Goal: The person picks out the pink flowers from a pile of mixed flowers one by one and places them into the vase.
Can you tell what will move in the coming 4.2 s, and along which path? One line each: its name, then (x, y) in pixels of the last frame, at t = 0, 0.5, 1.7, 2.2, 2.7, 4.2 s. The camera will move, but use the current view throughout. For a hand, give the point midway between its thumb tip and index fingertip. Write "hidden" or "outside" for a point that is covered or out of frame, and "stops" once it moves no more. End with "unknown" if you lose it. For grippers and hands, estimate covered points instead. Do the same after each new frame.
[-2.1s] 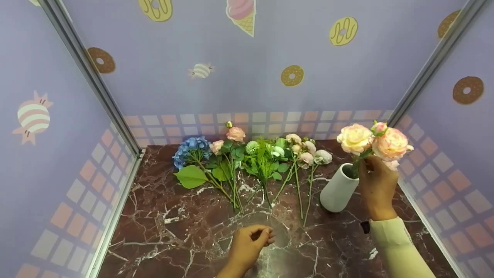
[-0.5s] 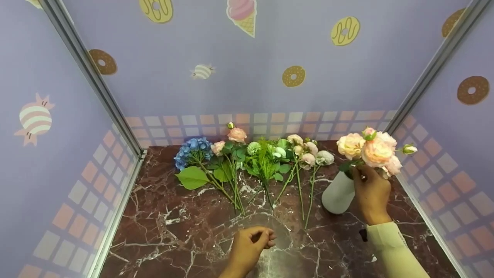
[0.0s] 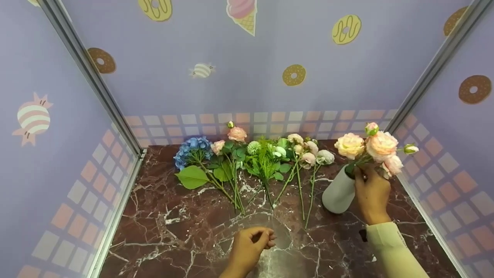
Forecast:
peach-yellow rose stem with pink bud: (365, 158) (363, 160) (362, 175) stops
left hand: (270, 229) (270, 230) (242, 210) (234, 199) stops
right hand: (354, 164) (352, 167) (331, 211) (308, 228) (305, 232) (302, 236)

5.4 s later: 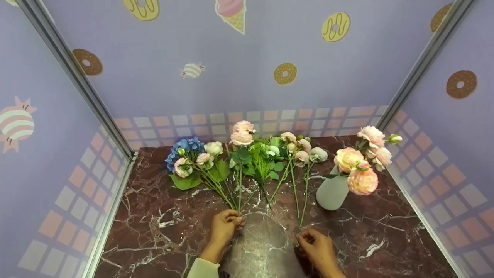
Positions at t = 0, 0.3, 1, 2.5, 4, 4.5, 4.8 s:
pink rose stem with large blooms: (242, 158) (245, 159) (248, 161) (260, 167) (275, 171) (278, 172) (281, 173)
left hand: (240, 213) (244, 216) (249, 222) (262, 233) (272, 242) stops
right hand: (294, 234) (294, 235) (294, 235) (289, 223) (275, 202) (275, 198) (279, 193)

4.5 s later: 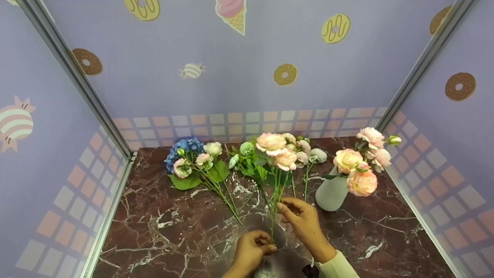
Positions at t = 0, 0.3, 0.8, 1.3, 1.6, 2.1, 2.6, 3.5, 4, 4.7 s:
pink rose stem with large blooms: (277, 173) (280, 174) (284, 176) (291, 177) (300, 172) (372, 146) (465, 112) (422, 141) (396, 155) (389, 159)
right hand: (275, 199) (279, 194) (280, 195) (284, 197) (294, 193) (352, 168) (436, 125) (398, 153) (376, 163) (368, 166)

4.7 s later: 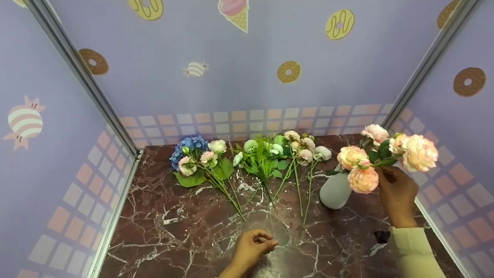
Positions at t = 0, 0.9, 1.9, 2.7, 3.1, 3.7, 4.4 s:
pink rose stem with large blooms: (394, 157) (395, 154) (380, 150) (373, 161) stops
left hand: (272, 238) (272, 238) (270, 238) (249, 222) (230, 203) (225, 197) (224, 200)
right hand: (373, 164) (372, 163) (362, 166) (362, 175) (339, 200) (316, 217) (307, 225)

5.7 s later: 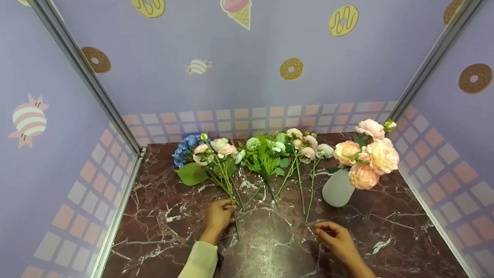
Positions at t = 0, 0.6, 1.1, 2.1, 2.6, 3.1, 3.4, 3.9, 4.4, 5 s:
pale pink rose stem with green bud: (219, 167) (225, 168) (228, 170) (240, 170) (248, 169) (254, 171) (257, 172) (266, 175) (273, 179) (285, 183)
left hand: (234, 202) (238, 206) (242, 209) (253, 216) (259, 219) (264, 223) (266, 225) (270, 229) (275, 233) (279, 236)
right hand: (313, 225) (312, 226) (310, 224) (308, 224) (306, 223) (305, 222) (303, 221) (299, 219) (295, 215) (285, 208)

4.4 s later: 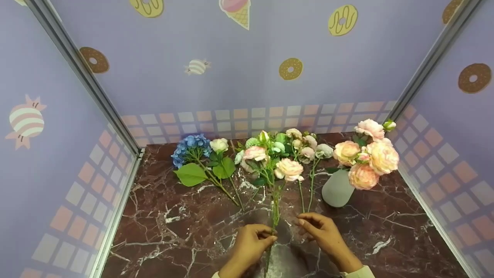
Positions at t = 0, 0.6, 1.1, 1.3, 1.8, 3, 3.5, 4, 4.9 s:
pale pink rose stem with green bud: (272, 180) (285, 184) (289, 185) (293, 188) (297, 191) (482, 146) (479, 150) (483, 149) (460, 124)
left hand: (275, 233) (279, 237) (279, 238) (280, 240) (283, 240) (281, 233) (278, 232) (279, 232) (276, 229)
right hand: (295, 215) (284, 209) (285, 206) (287, 208) (292, 212) (493, 136) (488, 149) (473, 146) (424, 141)

